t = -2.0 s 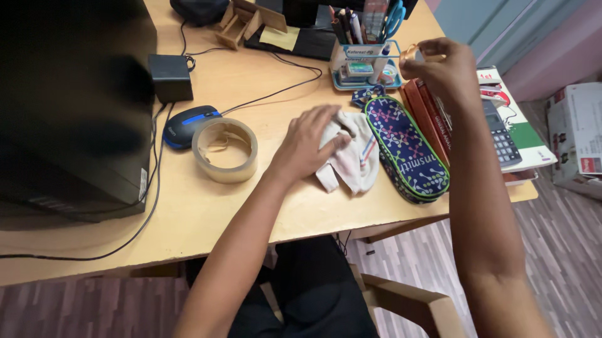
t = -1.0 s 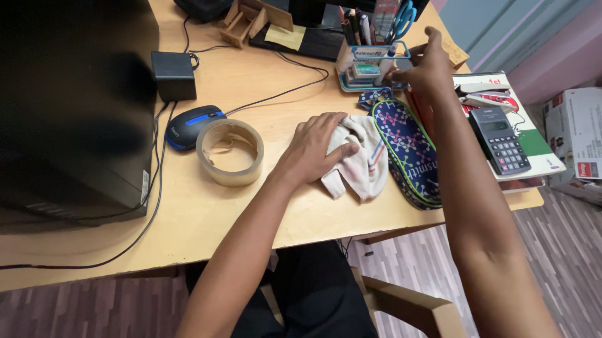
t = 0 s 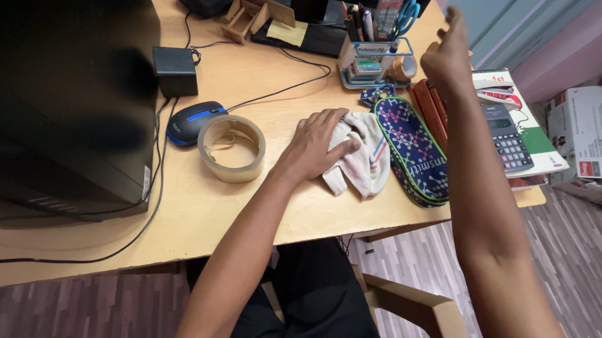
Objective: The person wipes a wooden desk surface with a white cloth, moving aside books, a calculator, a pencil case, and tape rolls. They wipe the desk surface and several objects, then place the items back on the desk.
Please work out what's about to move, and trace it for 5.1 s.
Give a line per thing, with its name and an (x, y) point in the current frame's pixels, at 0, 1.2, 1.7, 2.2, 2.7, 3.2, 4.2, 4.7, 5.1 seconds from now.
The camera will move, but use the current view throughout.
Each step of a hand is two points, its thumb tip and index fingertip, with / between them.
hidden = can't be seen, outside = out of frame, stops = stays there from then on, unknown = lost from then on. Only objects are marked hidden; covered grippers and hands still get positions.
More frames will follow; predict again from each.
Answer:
white cloth: (361, 155) (321, 146) (339, 155) (290, 132) (290, 132) (290, 132) (290, 132) (290, 132) (327, 133)
yellow sticky note pad: (287, 32) (287, 32) (287, 32) (287, 32) (287, 32) (286, 79) (321, 109) (313, 105) (315, 90)
wooden hourglass stand: (252, 18) (252, 18) (252, 18) (252, 18) (252, 18) (252, 18) (249, 39) (255, 59) (255, 59)
left hand: (359, 143)/(345, 110) (310, 94)/(309, 89) (309, 101)/(301, 84) (302, 99)/(280, 76) (297, 96)/(274, 74) (276, 88)/(244, 73) (296, 105)/(301, 103) (304, 108)/(282, 85) (312, 104)/(302, 88)
right hand: (430, 54)/(450, 7) (319, 175)/(310, 163) (326, 138)/(326, 107) (292, 69)/(292, 59) (282, 64)/(288, 47) (298, 74)/(296, 62) (294, 40)/(292, 39) (334, 125)/(342, 87) (349, 137)/(354, 101)

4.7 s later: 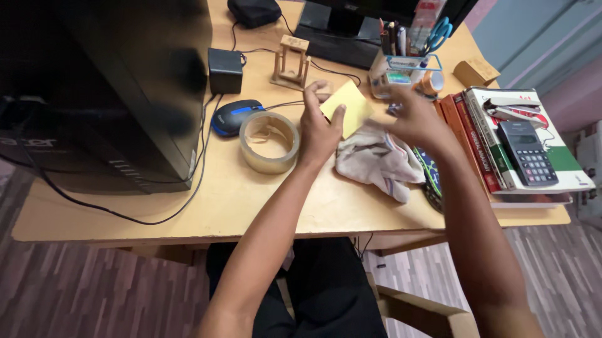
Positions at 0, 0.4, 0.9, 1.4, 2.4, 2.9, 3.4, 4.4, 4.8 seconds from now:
white cloth: (379, 161) (377, 105) (380, 83) (367, 104) (356, 95) (371, 94) (369, 91) (378, 154) (384, 143)
yellow sticky note pad: (346, 108) (350, 95) (359, 103) (356, 111) (349, 127) (350, 118) (361, 132) (361, 107) (440, 97)
left hand: (342, 108)/(324, 86) (348, 105)/(340, 91) (352, 107)/(360, 95) (348, 101)/(355, 90) (352, 100)/(369, 104) (343, 100)/(362, 104) (363, 108)/(362, 112) (350, 97)/(349, 116) (402, 113)/(389, 107)
right hand: (368, 124)/(377, 92) (382, 134)/(390, 102) (383, 96)/(383, 82) (366, 114)/(376, 92) (362, 115)/(370, 92) (369, 113)/(377, 93) (376, 114)/(381, 90) (374, 131)/(373, 102) (459, 103)/(460, 87)

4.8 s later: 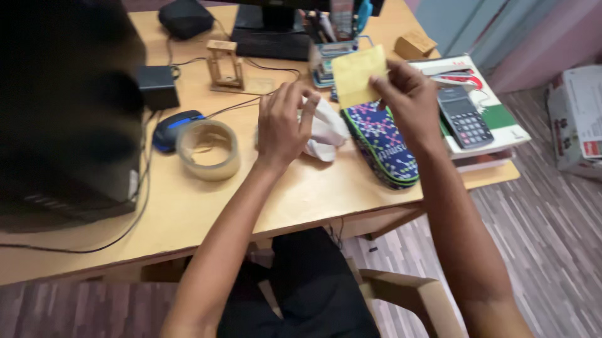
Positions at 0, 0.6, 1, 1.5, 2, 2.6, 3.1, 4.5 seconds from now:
white cloth: (322, 130) (304, 123) (304, 123) (304, 123) (304, 123) (290, 128) (310, 143) (292, 119)
yellow sticky note pad: (360, 76) (508, 93) (514, 104) hidden hidden hidden hidden hidden
calculator: (464, 116) (475, 115) (483, 104) (479, 113) (470, 114) stops
large clear packing tape roll: (208, 149) (208, 149) (208, 149) (208, 149) (208, 149) (208, 149) (208, 149) (176, 158)
left hand: (320, 98)/(310, 94) (494, 154)/(457, 71) (500, 129)/(451, 68) (493, 149)/(466, 69) (447, 113)/(411, 73) (326, 137)/(312, 124) (315, 122)/(310, 103) (207, 177)/(170, 153)
right hand: (375, 79)/(375, 63) (524, 89)/(528, 76) (522, 105)/(529, 94) (507, 113)/(505, 100) (499, 93)/(506, 76) (359, 139)/(357, 117) (311, 161)/(314, 117) (283, 142)/(280, 115)

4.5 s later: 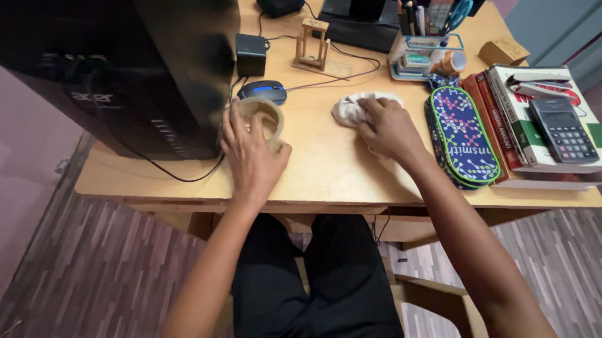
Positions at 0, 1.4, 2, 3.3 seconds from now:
white cloth: (364, 109) (385, 105) (349, 99) (386, 85)
blue and black computer mouse: (262, 92) (342, 128) (339, 131) (345, 120)
left hand: (283, 144)/(258, 115) (350, 147)/(313, 94) (347, 134)/(307, 92) (357, 138)/(311, 97)
right hand: (358, 127)/(359, 101) (395, 138)/(396, 114) (361, 112)/(357, 98) (385, 117)/(391, 90)

